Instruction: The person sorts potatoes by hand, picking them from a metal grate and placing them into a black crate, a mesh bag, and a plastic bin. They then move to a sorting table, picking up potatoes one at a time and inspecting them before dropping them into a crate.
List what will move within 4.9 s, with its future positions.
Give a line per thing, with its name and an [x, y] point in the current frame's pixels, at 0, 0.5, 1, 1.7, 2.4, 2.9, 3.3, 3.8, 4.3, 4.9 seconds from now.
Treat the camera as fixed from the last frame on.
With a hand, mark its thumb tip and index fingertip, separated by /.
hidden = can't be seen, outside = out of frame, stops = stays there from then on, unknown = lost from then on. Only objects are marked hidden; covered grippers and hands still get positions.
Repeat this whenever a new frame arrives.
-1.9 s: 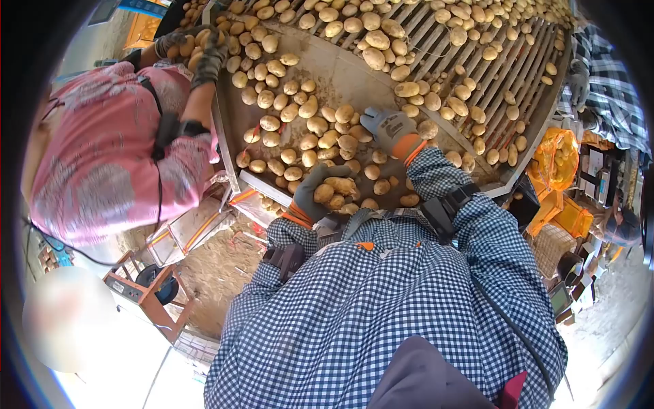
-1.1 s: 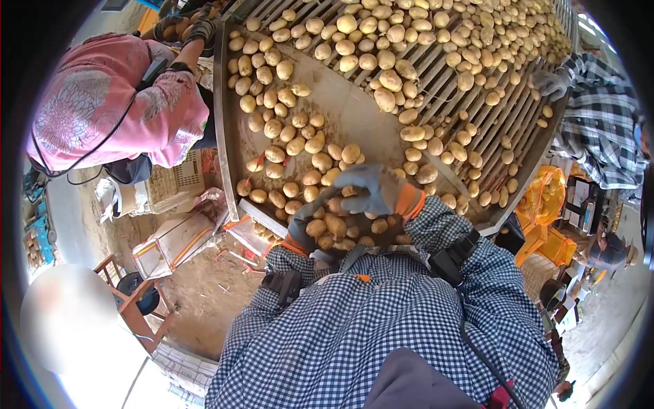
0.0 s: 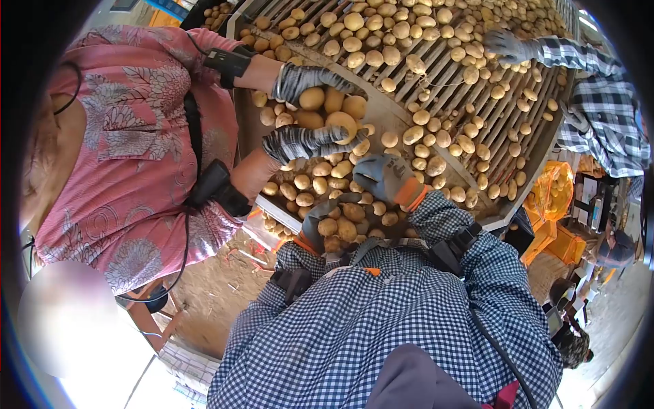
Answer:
handful of brown potatoes: [343, 224] [351, 233] [428, 278] [474, 278] hidden hidden hidden hidden hidden hidden
pair of yellow potatoes: hidden hidden hidden hidden hidden hidden hidden hidden [440, 200] [486, 272]
left hand: [330, 203]/[354, 200] [353, 214]/[368, 207] [441, 265]/[450, 258] [491, 266]/[490, 267] [431, 244]/[435, 237] [469, 254]/[471, 246] [444, 251]/[450, 236] [409, 244]/[416, 225] [395, 226]/[392, 210] [444, 161]/[444, 145]
right hand: [357, 180]/[359, 173] [402, 230]/[402, 227] [454, 295]/[451, 294] [488, 280]/[474, 269] [478, 297]/[471, 293] [474, 276]/[467, 271] [476, 272]/[475, 265] [459, 214]/[469, 199] [444, 212]/[445, 186] [496, 268]/[482, 257]

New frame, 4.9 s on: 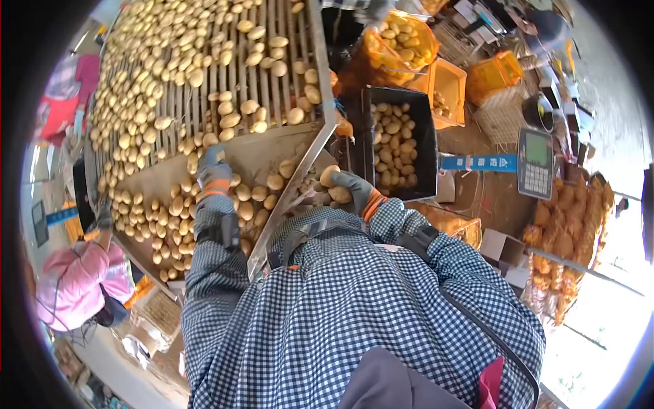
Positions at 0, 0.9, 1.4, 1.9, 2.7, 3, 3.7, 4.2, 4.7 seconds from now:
pair of yellow potatoes: [335, 184] [436, 166] hidden hidden hidden hidden hidden hidden hidden
oblong yellow potato: hidden hidden hidden [198, 203] [192, 250] [184, 238] [183, 218] hidden hidden
left hand: [228, 151]/[217, 143] [353, 181]/[358, 164] [205, 212]/[198, 207] [219, 209]/[210, 193] [178, 239]/[193, 236] [173, 231]/[184, 223] [185, 208]/[184, 205] [130, 154]/[119, 147] [143, 151]/[137, 134]
right hand: [335, 172]/[320, 177] [444, 158]/[432, 155] [397, 165]/[398, 161] [374, 167]/[372, 167] [215, 148]/[215, 123] [220, 165]/[218, 150] [167, 86]/[167, 68] [154, 99]/[159, 87] [150, 132]/[149, 121]

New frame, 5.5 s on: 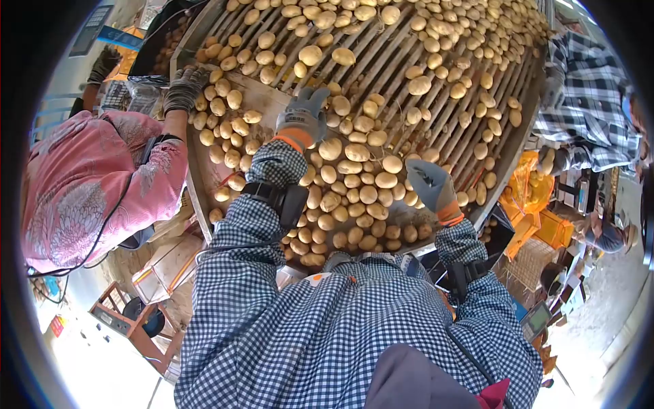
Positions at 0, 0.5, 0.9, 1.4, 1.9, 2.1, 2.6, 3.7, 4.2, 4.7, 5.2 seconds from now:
large pale potato: hidden [297, 157] [332, 178] [376, 204] [419, 232] [444, 254] [468, 272] [468, 290] [467, 282] hidden hidden
handful of yellow potatoes: hidden [393, 150] [410, 173] [429, 203] [447, 234] [457, 261] [466, 285] hidden hidden hidden hidden
left hand: [321, 116]/[323, 90] [298, 162]/[297, 145] [316, 171]/[314, 159] [335, 170]/[325, 145] [427, 250]/[413, 221] [445, 268]/[441, 244] [480, 265]/[474, 262] [476, 290]/[487, 277] [447, 255]/[462, 244] [452, 258]/[472, 246] [458, 251]/[474, 237]
right hand: [410, 175]/[409, 164] [389, 157]/[393, 136] [393, 178]/[398, 165] [379, 183]/[382, 161] [423, 239]/[429, 223] [474, 254]/[454, 246] [481, 283]/[470, 273] [482, 274]/[474, 265] [481, 276]/[472, 269] [483, 274]/[478, 268] [444, 264]/[444, 259]

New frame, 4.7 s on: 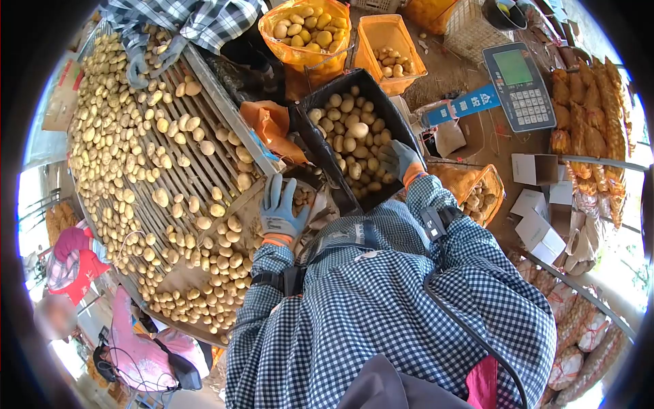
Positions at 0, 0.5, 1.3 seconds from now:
left hand: [303, 208]/[292, 182] [296, 199]/[282, 177] [290, 205]/[269, 185]
right hand: [392, 140]/[383, 142] [358, 185]/[359, 179] [325, 149]/[324, 142]

